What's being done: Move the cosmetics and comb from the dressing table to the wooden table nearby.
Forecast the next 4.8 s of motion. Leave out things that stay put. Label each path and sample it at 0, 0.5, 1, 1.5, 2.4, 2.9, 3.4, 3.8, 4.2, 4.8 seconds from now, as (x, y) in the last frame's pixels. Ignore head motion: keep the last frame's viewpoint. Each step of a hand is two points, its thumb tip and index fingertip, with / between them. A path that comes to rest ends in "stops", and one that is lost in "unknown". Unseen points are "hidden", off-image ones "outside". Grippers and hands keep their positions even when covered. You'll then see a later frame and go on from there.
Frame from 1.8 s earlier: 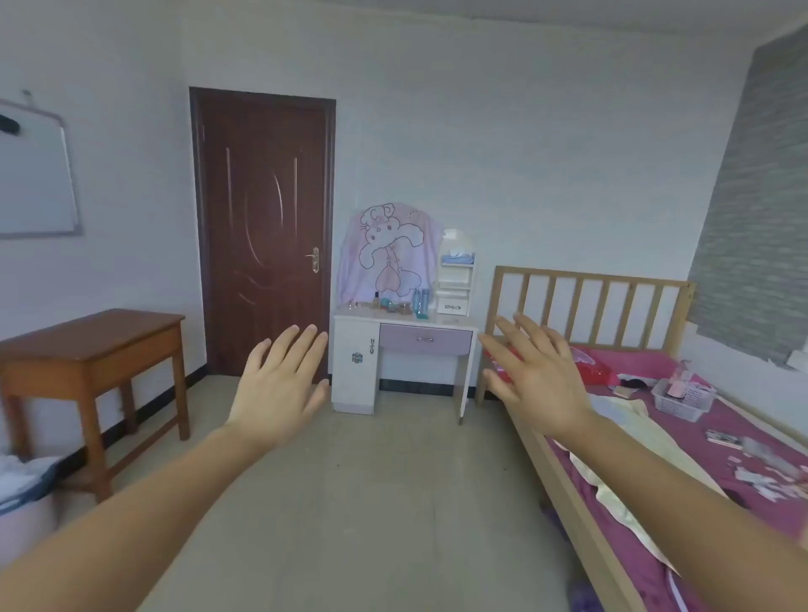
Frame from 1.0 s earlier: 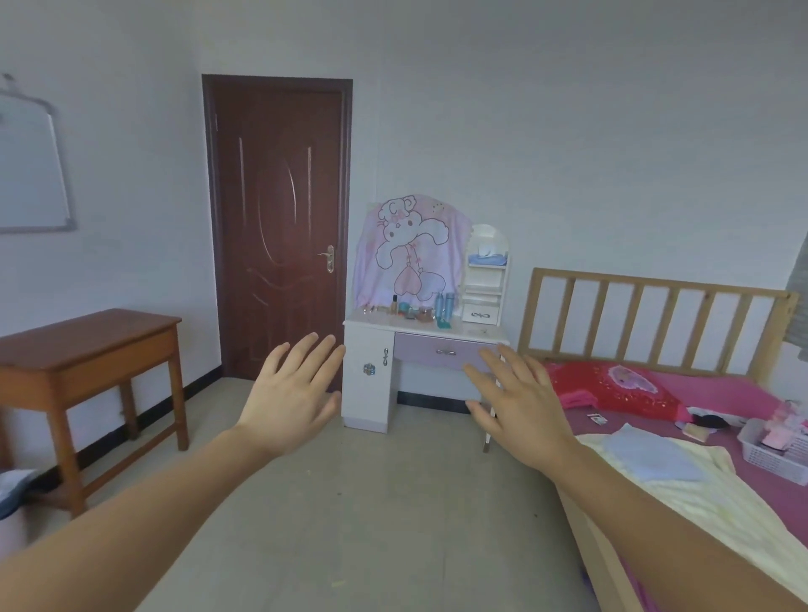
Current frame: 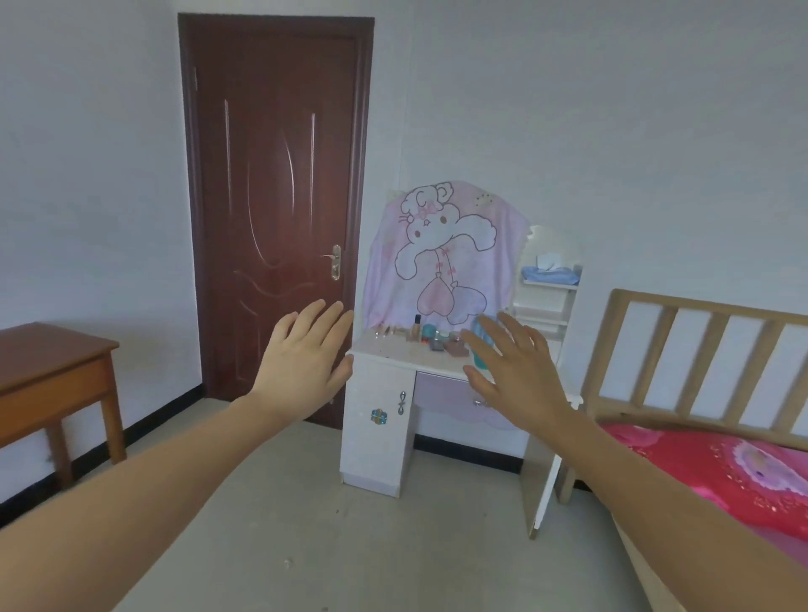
gold mascara tube: hidden (378, 331) (378, 331) (378, 331) (378, 331) (378, 331) (378, 331) (380, 329) (381, 330) (379, 313)
dark brown makeup pen with silver cap: hidden (386, 331) (386, 331) (386, 331) (386, 331) (386, 331) (386, 331) (383, 329) (385, 329) (382, 311)
pink lip gloss tube: hidden hidden hidden (393, 331) (393, 331) (393, 331) (393, 331) (393, 331) (395, 329) (394, 311)
cream hair scrunchie: hidden hidden (401, 332) (401, 332) (401, 332) (401, 332) (401, 332) (399, 331) (400, 328) (401, 309)
left hand: (346, 354)/(336, 330) (311, 297)/(303, 287) (351, 296)/(347, 294) (354, 285)/(351, 284) (373, 318)/(373, 316) (381, 331)/(377, 330) (385, 334)/(377, 327) (381, 333)/(377, 333) (378, 331)/(376, 333) (377, 314)/(374, 315)
right hand: (472, 372)/(471, 338) (402, 312)/(402, 291) (411, 308)/(411, 293) (402, 300)/(401, 290) (397, 319)/(397, 319) (395, 330)/(395, 332) (391, 329)/(398, 334) (394, 332)/(398, 334) (399, 328)/(399, 331) (397, 310)/(401, 311)

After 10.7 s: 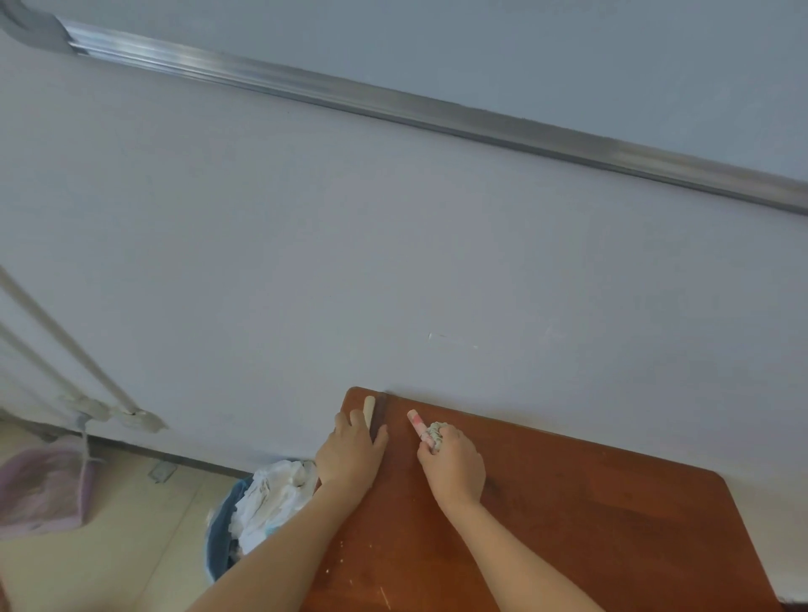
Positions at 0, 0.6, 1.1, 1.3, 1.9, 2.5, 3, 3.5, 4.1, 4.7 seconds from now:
gold mascara tube: (367, 414) (373, 439) (371, 435) (371, 435) (371, 435) (371, 435) hidden hidden hidden hidden
dark brown makeup pen with silver cap: (379, 415) (383, 439) (383, 439) (383, 439) (383, 439) (383, 439) hidden hidden hidden hidden
pink lip gloss tube: (419, 425) (398, 425) (395, 424) (395, 424) (395, 424) (395, 424) hidden hidden hidden hidden
cream hair scrunchie: (436, 435) (410, 422) (433, 423) (432, 425) (432, 425) (432, 425) hidden hidden hidden hidden
left hand: (379, 421)/(357, 422) (372, 421)/(370, 421) (355, 443)/(358, 450) (359, 451)/(359, 456) (378, 508)/(367, 497) outside unknown
right hand: (427, 437)/(433, 433) (401, 418)/(407, 420) (420, 473)/(425, 448) (429, 483)/(435, 453) (456, 523)/(473, 488) outside unknown

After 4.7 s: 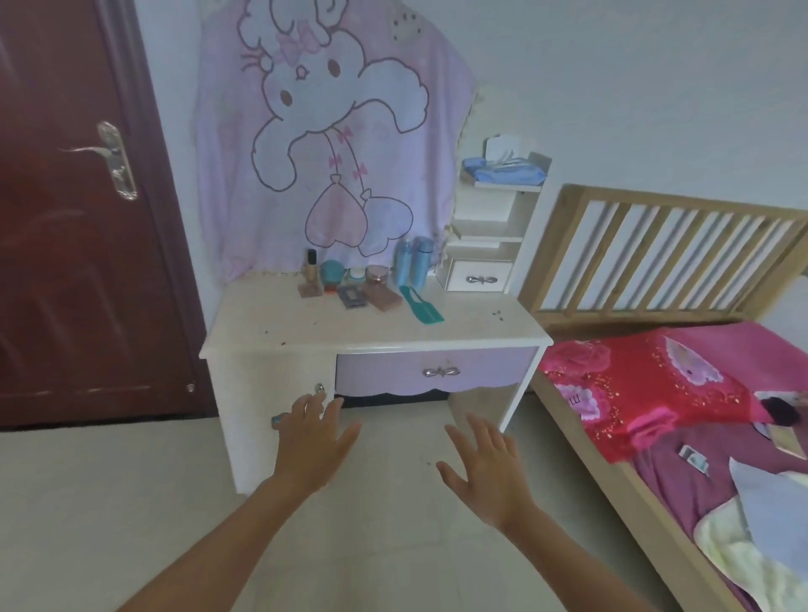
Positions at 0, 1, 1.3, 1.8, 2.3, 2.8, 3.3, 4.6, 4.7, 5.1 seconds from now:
small square blush compact: (309, 289) (309, 289) (309, 289) (309, 289) (312, 291) (282, 288) (186, 359) hidden hidden hidden
small round red pot: (330, 288) (330, 288) (330, 288) (330, 288) (324, 293) (303, 283) (211, 319) hidden hidden hidden
left hand: (354, 421)/(337, 395) (314, 290)/(294, 301) (315, 274)/(302, 296) (315, 313)/(302, 301) (313, 296)/(310, 284) (287, 291)/(274, 277) (197, 360)/(157, 348) unknown
right hand: (440, 450)/(456, 440) (366, 326)/(370, 308) (343, 274)/(343, 264) (330, 297)/(328, 288) (330, 306)/(327, 293) (308, 284)/(303, 278) (220, 312)/(215, 313) unknown

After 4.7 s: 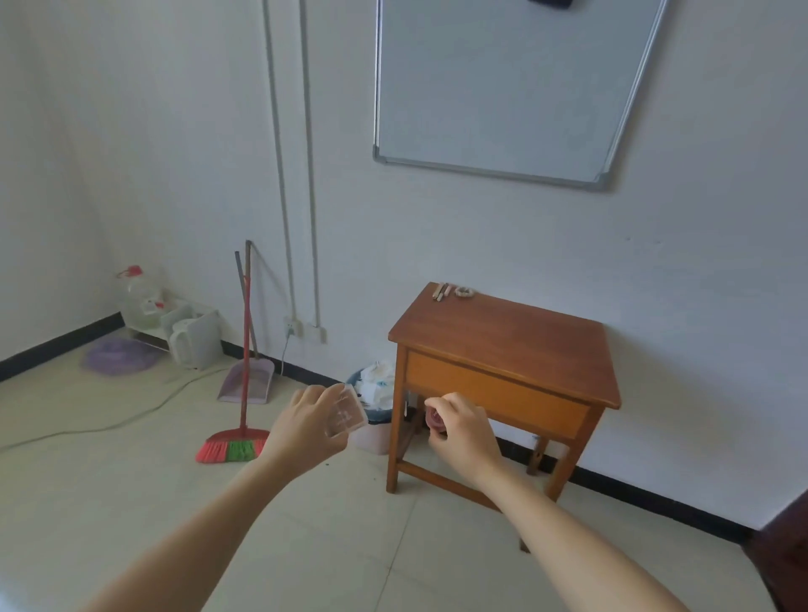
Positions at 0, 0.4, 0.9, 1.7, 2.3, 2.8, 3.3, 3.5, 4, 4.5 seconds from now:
small square blush compact: (346, 411) (365, 320) (444, 318) (476, 307) (488, 301) stops
small round red pot: (436, 419) (434, 332) (499, 332) (510, 313) (519, 317) (506, 304) (501, 297) stops
left hand: (347, 429)/(343, 379) (365, 327)/(366, 297) (445, 323)/(445, 302) (472, 308)/(476, 296) (485, 302)/(491, 293) (483, 299)/(488, 289) (482, 300)/(487, 292) (483, 295)/(486, 288) (495, 293)/(498, 287) (535, 338)/(555, 336)
right hand: (431, 425)/(423, 398) (430, 335)/(427, 318) (495, 333)/(492, 322) (507, 314)/(506, 307) (515, 317)/(515, 312) (504, 305)/(503, 300) (500, 301)/(500, 295) (506, 298)/(508, 292) (524, 302)/(532, 293) (522, 373)/(549, 369)

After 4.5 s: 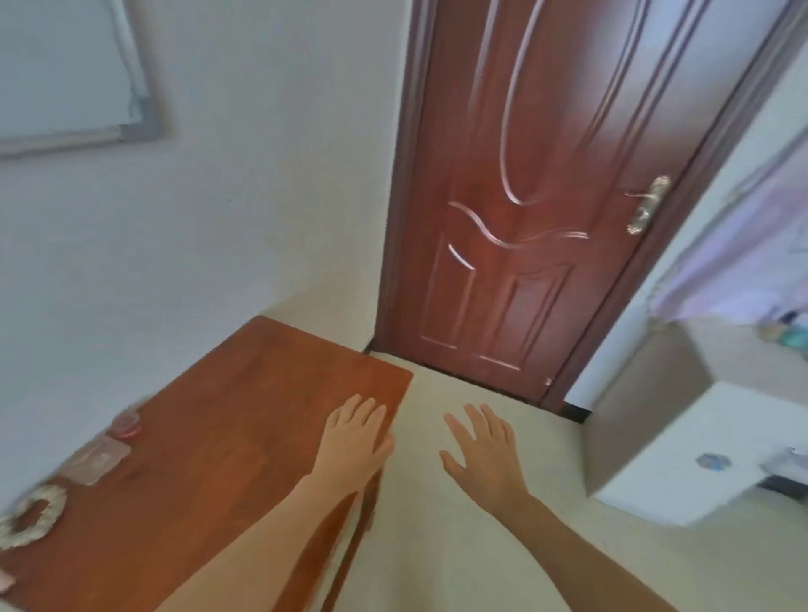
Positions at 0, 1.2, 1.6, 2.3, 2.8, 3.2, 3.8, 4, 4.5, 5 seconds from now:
foundation bottle with black cap: (775, 327) (775, 327) (775, 327) (775, 327) (775, 327) (775, 327) (785, 343) (784, 345) (798, 338) outside
round teal jar: (795, 338) (795, 338) (795, 338) (795, 338) (795, 338) (795, 338) (803, 352) (802, 355) outside outside
left hand: (393, 426)/(384, 395) outside outside outside outside outside (802, 344)/(784, 337) (800, 346)/(784, 340) outside/(807, 339) outside
right hand: (444, 478)/(451, 436) outside outside outside outside outside outside outside/(804, 348) outside outside

